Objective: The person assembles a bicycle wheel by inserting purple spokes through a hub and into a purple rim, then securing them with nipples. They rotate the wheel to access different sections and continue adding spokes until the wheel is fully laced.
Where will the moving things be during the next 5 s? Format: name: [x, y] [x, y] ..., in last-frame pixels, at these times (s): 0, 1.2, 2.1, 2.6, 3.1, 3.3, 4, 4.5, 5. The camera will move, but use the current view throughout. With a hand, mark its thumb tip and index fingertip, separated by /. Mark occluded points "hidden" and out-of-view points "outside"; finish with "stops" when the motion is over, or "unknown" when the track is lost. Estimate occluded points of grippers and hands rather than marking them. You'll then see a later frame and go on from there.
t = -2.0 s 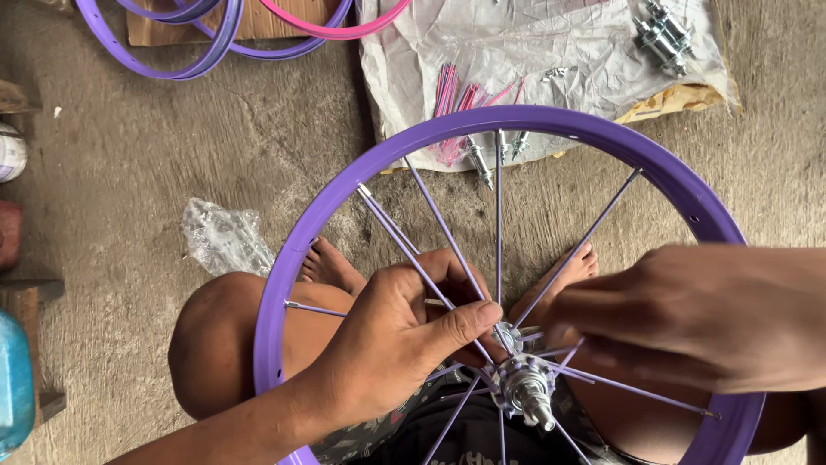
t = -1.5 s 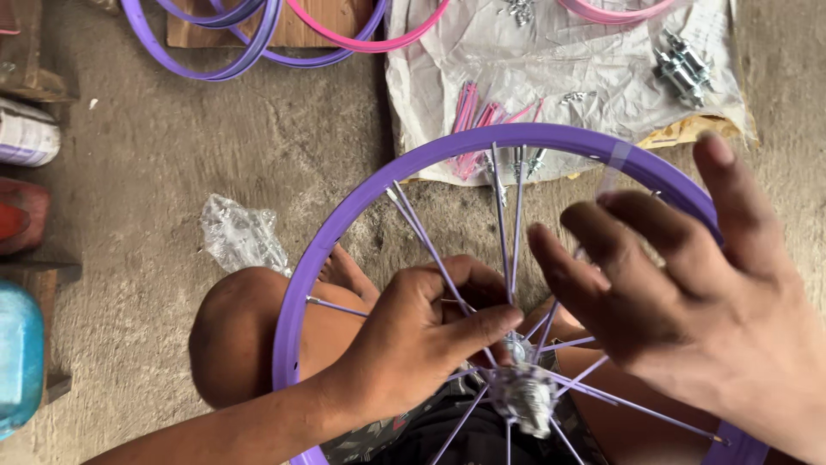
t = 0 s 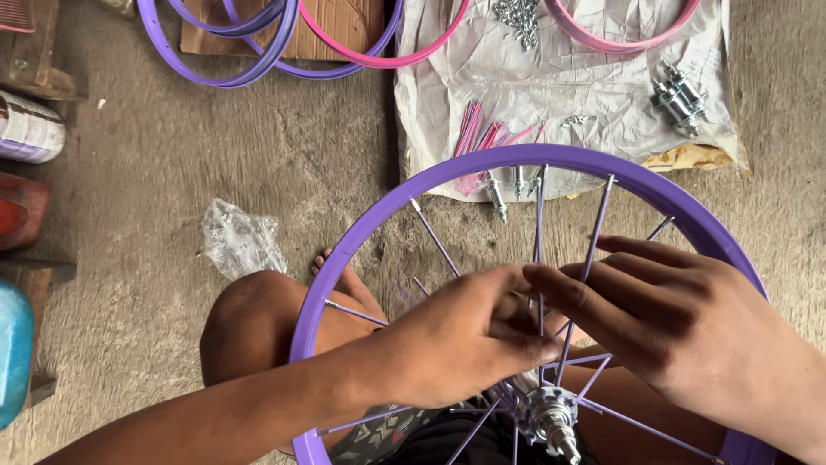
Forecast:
purple spoked bicycle wheel: [532, 387] [499, 376] [508, 349] [524, 355] [523, 364] [521, 371] [518, 369] [521, 369] [522, 376]
small silver spoke nipple: hidden hidden hidden hidden [662, 84] [686, 92] [702, 141] [710, 144] [676, 164]
left hand: [559, 347]/[549, 314] [497, 317]/[500, 307] [475, 320]/[474, 308] [513, 329]/[512, 312] [527, 317]/[526, 300] [524, 320]/[526, 301] [525, 331]/[528, 315] [525, 328]/[530, 309] [482, 271]/[538, 303]
right hand: [588, 336]/[542, 265] [759, 98]/[735, 103] [564, 132]/[561, 128] [604, 85]/[599, 88] [672, 79]/[664, 78] [702, 86]/[694, 89] [732, 135]/[718, 134] [729, 141]/[717, 137] [688, 164]/[687, 155]

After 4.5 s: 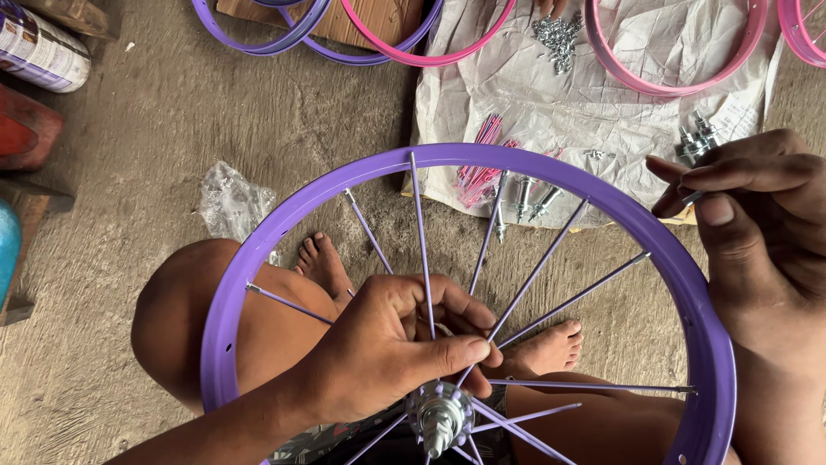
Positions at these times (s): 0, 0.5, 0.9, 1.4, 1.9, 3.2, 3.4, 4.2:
small silver spoke nipple: [692, 198] [655, 211] [660, 213] [656, 214] hidden hidden hidden hidden
left hand: [474, 345]/[486, 328] [441, 279]/[496, 323] [452, 271]/[503, 315] [473, 282]/[511, 325] [507, 319]/[522, 330] [456, 275]/[504, 318] [454, 272]/[505, 315] [486, 302]/[492, 280]
right hand: [710, 198]/[700, 192] [666, 213]/[667, 204] [670, 210]/[668, 203] [663, 211]/[665, 195] [632, 250]/[644, 244] [565, 327]/[560, 292] [564, 324]/[557, 287] [570, 305]/[574, 279]

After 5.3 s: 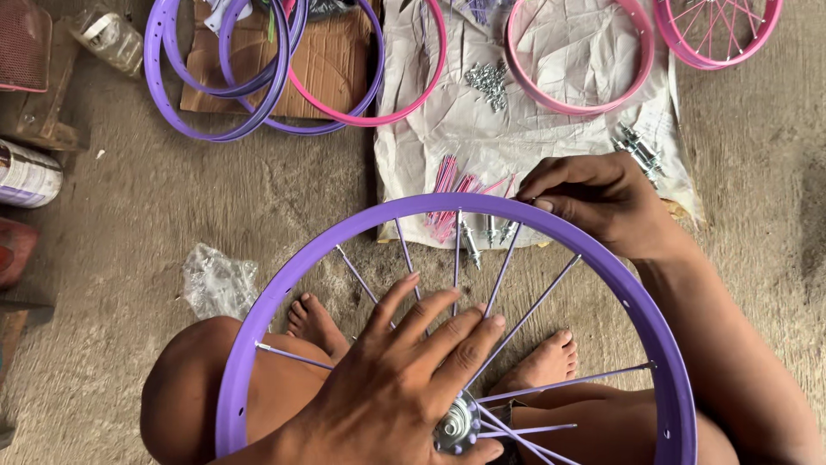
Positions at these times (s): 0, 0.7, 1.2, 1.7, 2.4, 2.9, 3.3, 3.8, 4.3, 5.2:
purple spoked bicycle wheel: [454, 407] [455, 410] [455, 411] [459, 413] [460, 443] [474, 459] [480, 438] [473, 422] stops
small silver spoke nipple: [530, 201] [532, 204] [535, 204] [546, 210] [588, 327] outside [632, 405] [626, 344] [638, 341] [639, 331]
left hand: [495, 453]/[487, 319] [496, 452]/[487, 321] [496, 453]/[487, 324] [493, 454]/[489, 342] [464, 457]/[502, 434] outside/[508, 456] outside/[503, 452] outside/[506, 434] outside/[520, 436] outside/[523, 441]
right hand: [541, 210]/[527, 200] [543, 211]/[528, 202] [545, 213]/[529, 199] [555, 222]/[538, 211] outside/[599, 443] outside [682, 432]/[643, 397] [664, 366]/[616, 335] [665, 363]/[622, 326] [671, 350]/[629, 309]

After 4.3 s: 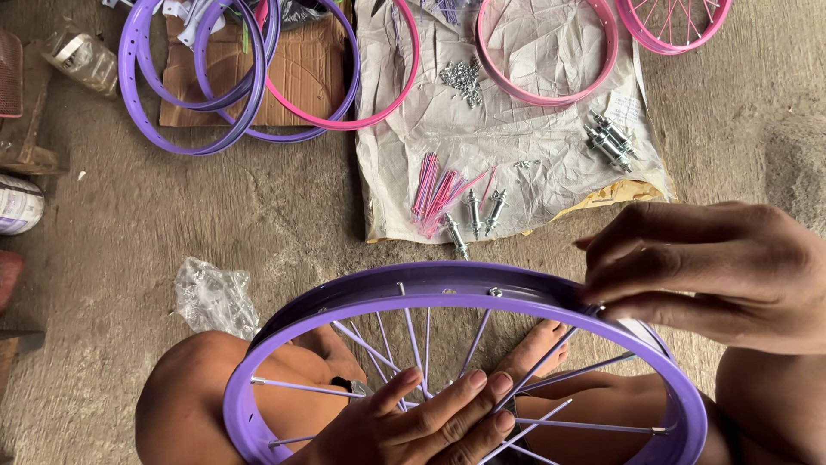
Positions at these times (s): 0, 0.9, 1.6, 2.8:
right hand: [623, 328]/[584, 298] [629, 317]/[591, 283] [626, 317]/[597, 297] [620, 317]/[590, 294]

